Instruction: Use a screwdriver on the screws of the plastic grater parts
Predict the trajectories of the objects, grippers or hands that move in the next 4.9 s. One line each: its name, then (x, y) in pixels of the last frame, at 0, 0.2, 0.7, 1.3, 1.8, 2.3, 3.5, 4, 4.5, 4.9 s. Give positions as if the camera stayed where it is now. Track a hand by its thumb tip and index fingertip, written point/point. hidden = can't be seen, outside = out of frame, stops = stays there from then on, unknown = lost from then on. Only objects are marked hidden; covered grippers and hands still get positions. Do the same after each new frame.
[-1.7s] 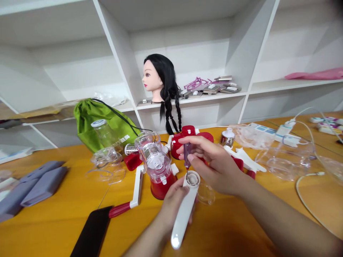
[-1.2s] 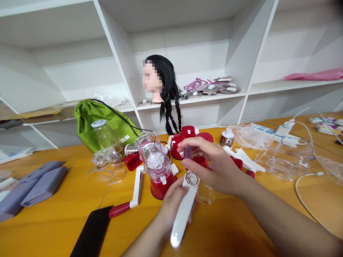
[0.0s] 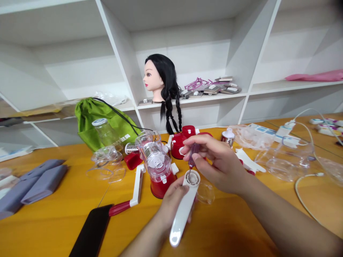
right hand: (194, 157)/(184, 147) (195, 157)/(183, 148) (196, 161)/(180, 154) (194, 155)/(183, 152) (191, 177)/(192, 181) (194, 178)/(194, 182) (195, 148)/(186, 144) (193, 150)/(185, 147) (192, 151)/(185, 149) (189, 156)/(189, 147)

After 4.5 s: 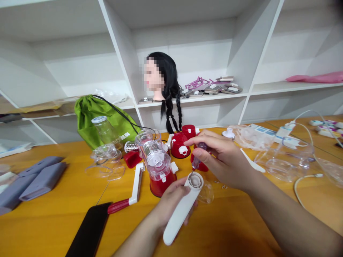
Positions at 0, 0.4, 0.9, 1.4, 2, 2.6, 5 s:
white crank handle with red grip: (183, 208) (183, 209) (182, 207) (182, 207) (181, 207) (181, 207) (175, 228)
purple-handled screwdriver: (197, 161) (192, 158) (191, 158) (190, 157) (193, 157) hidden hidden
right hand: (193, 149)/(185, 147) (189, 155)/(190, 146) (189, 159)/(185, 152) (194, 155)/(182, 147) (198, 152)/(187, 149) (191, 176)/(194, 179) outside

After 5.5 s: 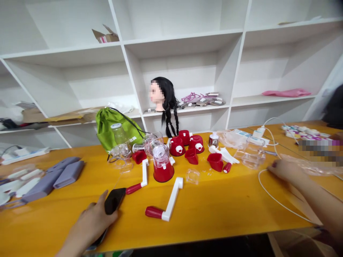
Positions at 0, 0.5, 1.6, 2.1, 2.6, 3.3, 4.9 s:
black smartphone: (109, 211) hidden (231, 173) (234, 175) (246, 185) (268, 191) (274, 188)
white charging cable: (273, 198) hidden outside outside outside outside outside
right hand: (267, 164)/(273, 167) (274, 187)/(271, 178) (271, 199)/(264, 197) (271, 199)/(270, 203) (271, 201)/(260, 190) (293, 196)/(282, 194) (277, 193)/(286, 178)

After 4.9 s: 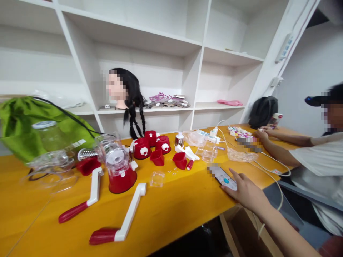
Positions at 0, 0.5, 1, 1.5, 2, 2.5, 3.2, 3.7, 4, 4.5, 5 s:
white crank handle with red grip: (130, 213) (130, 213) (134, 206) (144, 189) (148, 191) (142, 204) stops
purple-handled screwdriver: hidden (196, 168) (163, 159) (169, 149) (151, 144) (148, 151) (147, 154) (144, 153) stops
white charging cable: (281, 196) (273, 193) (273, 193) hidden hidden hidden hidden hidden hidden hidden hidden
right hand: (225, 183)/(230, 169) (191, 169)/(184, 163) (162, 148)/(159, 153) (177, 141)/(172, 145) (148, 139)/(151, 144) (143, 145)/(149, 150) (139, 152)/(147, 153) (146, 151)/(140, 142) (142, 153)/(138, 147) (142, 154)/(136, 149) (145, 154)/(136, 151)

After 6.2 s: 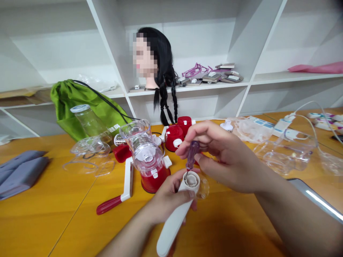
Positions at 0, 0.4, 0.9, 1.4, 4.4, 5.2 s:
purple-handled screwdriver: (191, 158) (193, 157) (188, 153) (188, 153) (246, 200) (188, 155)
left hand: (198, 194)/(198, 174) (197, 193)/(196, 182) (196, 190)/(194, 175) (196, 189)/(193, 171) (196, 192)/(196, 170) (197, 193)/(197, 171)
right hand: (198, 160)/(186, 146) (178, 156)/(173, 140) (188, 156)/(178, 135) (195, 153)/(176, 138) (210, 164)/(192, 160) (187, 150)/(181, 141)

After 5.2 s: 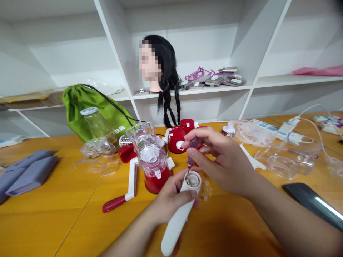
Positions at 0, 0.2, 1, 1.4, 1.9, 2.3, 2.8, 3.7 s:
left hand: (200, 194)/(200, 172) (200, 194)/(199, 176) (199, 194)/(198, 181) (200, 194)/(199, 178) (199, 195)/(199, 171) (200, 195)/(197, 182) (199, 195)/(198, 174) (201, 197)/(201, 172)
right hand: (190, 152)/(185, 143) (190, 153)/(184, 144) (188, 155)/(181, 147) (191, 153)/(181, 144) (190, 146)/(191, 138) (188, 158)/(179, 138) (195, 151)/(183, 140) (190, 156)/(187, 145)

